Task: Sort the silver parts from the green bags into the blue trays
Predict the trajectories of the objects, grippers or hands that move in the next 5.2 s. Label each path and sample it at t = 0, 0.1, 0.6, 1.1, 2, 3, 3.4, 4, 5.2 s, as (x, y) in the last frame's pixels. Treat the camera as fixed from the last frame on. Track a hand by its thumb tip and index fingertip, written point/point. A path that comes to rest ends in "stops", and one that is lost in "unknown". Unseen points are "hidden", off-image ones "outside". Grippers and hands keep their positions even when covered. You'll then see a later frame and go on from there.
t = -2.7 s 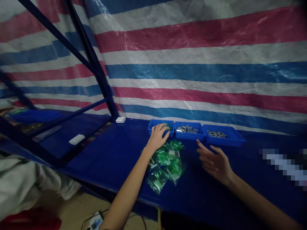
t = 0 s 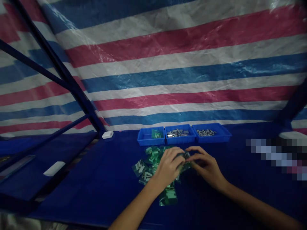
green parts bag: (185, 160) (185, 160) (155, 134) (155, 135) (154, 136) hidden hidden hidden hidden
green parts bag: hidden hidden hidden hidden (174, 168) (174, 150) (161, 132) (146, 135) hidden
green parts bag: hidden hidden hidden hidden hidden (169, 161) (169, 161) (169, 161) (169, 150)
left hand: (184, 162)/(186, 167) (184, 159)/(184, 161) (153, 132)/(151, 127) (170, 142)/(170, 138) (180, 165)/(179, 162) (169, 146)/(169, 147) (157, 135)/(155, 133) (142, 133)/(142, 129) (171, 145)/(166, 148)
right hand: (189, 162)/(187, 161) (188, 162)/(184, 153) (184, 157)/(183, 147) (185, 170)/(179, 159) (186, 162)/(181, 161) (176, 147)/(177, 147) (175, 145)/(173, 141) (176, 145)/(173, 145) (174, 146)/(175, 143)

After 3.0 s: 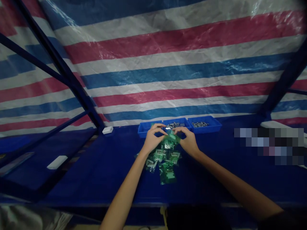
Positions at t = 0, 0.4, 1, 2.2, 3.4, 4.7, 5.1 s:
green parts bag: (172, 138) (160, 124) (145, 129) hidden hidden hidden hidden
green parts bag: (167, 146) (167, 146) (167, 146) (168, 137) (143, 129) (145, 130) hidden
green parts bag: hidden hidden hidden hidden (172, 142) (171, 132) (168, 128)
left hand: (167, 135)/(167, 136) (157, 126)/(154, 125) (142, 127)/(141, 124) (169, 135)/(165, 137) (141, 128)/(143, 127) (168, 133)/(168, 133) (164, 130)/(162, 130)
right hand: (174, 136)/(175, 136) (172, 134)/(171, 131) (173, 135)/(171, 135) (172, 135)/(173, 133) (173, 131)/(172, 132) (176, 132)/(174, 132) (175, 132)/(177, 121)

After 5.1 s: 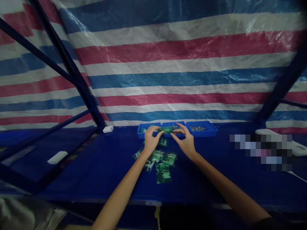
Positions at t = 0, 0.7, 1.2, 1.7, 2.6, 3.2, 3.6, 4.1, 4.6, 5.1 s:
green parts bag: (166, 130) (143, 127) (144, 129) hidden hidden hidden hidden hidden hidden hidden
green parts bag: hidden (150, 146) (150, 146) (150, 146) (168, 136) (157, 125) (143, 129) (144, 129) hidden hidden
left hand: (163, 131)/(161, 132) (142, 129)/(140, 125) (143, 129)/(144, 128) (147, 131)/(148, 132) (168, 137)/(166, 136) (156, 127)/(156, 130) (142, 129)/(142, 131) (144, 129)/(141, 126) (151, 129)/(152, 130) (166, 146)/(166, 143)
right hand: (173, 134)/(176, 123) (172, 135)/(173, 129) (171, 137)/(170, 134) (168, 146)/(169, 144) (171, 138)/(171, 133) (173, 133)/(172, 127) (172, 135)/(170, 131) (167, 147)/(164, 143) (167, 150)/(165, 144) (167, 148)/(167, 148)

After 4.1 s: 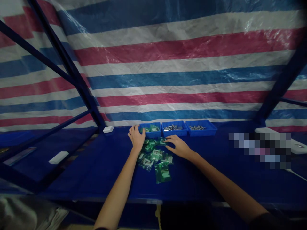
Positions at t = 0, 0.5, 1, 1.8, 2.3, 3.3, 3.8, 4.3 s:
green parts bag: (162, 142) (162, 142) (164, 145) (168, 132) (168, 133) (143, 129) (144, 130) hidden
left hand: (143, 129)/(141, 126) (151, 129)/(151, 130) (166, 145)/(166, 143) (162, 137)/(165, 139) (166, 134)/(165, 135) (141, 128)/(140, 125) (141, 130)/(139, 127) (144, 129)/(145, 127)
right hand: (167, 146)/(163, 143) (166, 149)/(164, 144) (167, 147)/(166, 147) (177, 137)/(170, 139) (173, 133)/(171, 130) (173, 135)/(172, 134) (171, 139)/(169, 139) (170, 140)/(168, 139)

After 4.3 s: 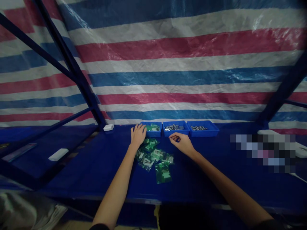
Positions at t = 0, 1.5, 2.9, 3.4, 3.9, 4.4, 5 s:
green parts bag: (168, 158) (169, 149) (170, 134) (141, 124) (146, 129) hidden hidden
green parts bag: (163, 174) (163, 174) (163, 174) (163, 174) (163, 174) (163, 170) (167, 131)
left hand: (145, 128)/(146, 126) (147, 129)/(140, 124) (168, 134)/(168, 133) (137, 123)/(138, 123) (149, 128)/(149, 127) (151, 126)/(152, 127) (168, 133)/(168, 134)
right hand: (171, 139)/(169, 139) (168, 157)/(169, 148) (174, 134)/(173, 132) (170, 136)/(169, 133) (164, 152)/(165, 152) (167, 179)/(167, 165) (171, 135)/(172, 132)

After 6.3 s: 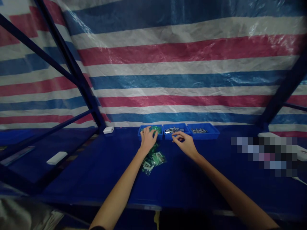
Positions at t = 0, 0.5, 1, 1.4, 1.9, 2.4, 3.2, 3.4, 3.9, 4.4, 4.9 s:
green parts bag: (159, 158) (159, 158) (165, 143) (168, 136) (170, 133) (154, 131) (145, 130) (147, 131) hidden hidden hidden
green parts bag: hidden hidden hidden hidden hidden hidden (150, 146) (150, 146) (149, 147) (168, 135) (151, 124)
left hand: (157, 132)/(157, 131) (157, 132)/(158, 132) (156, 127)/(157, 138) (168, 133)/(169, 141) (168, 135)/(169, 135) (158, 129)/(157, 129) (146, 127)/(148, 127) (148, 128)/(149, 125) (148, 142)/(150, 142) (166, 136)/(165, 136) (152, 125)/(149, 124)
right hand: (173, 137)/(172, 136) (162, 167)/(158, 152) (170, 142)/(167, 145) (172, 140)/(167, 136) (174, 136)/(173, 133) (173, 137)/(172, 130) (172, 137)/(169, 134) (170, 141)/(167, 139) (169, 143)/(165, 142) (169, 139)/(170, 135) (172, 136)/(173, 127)

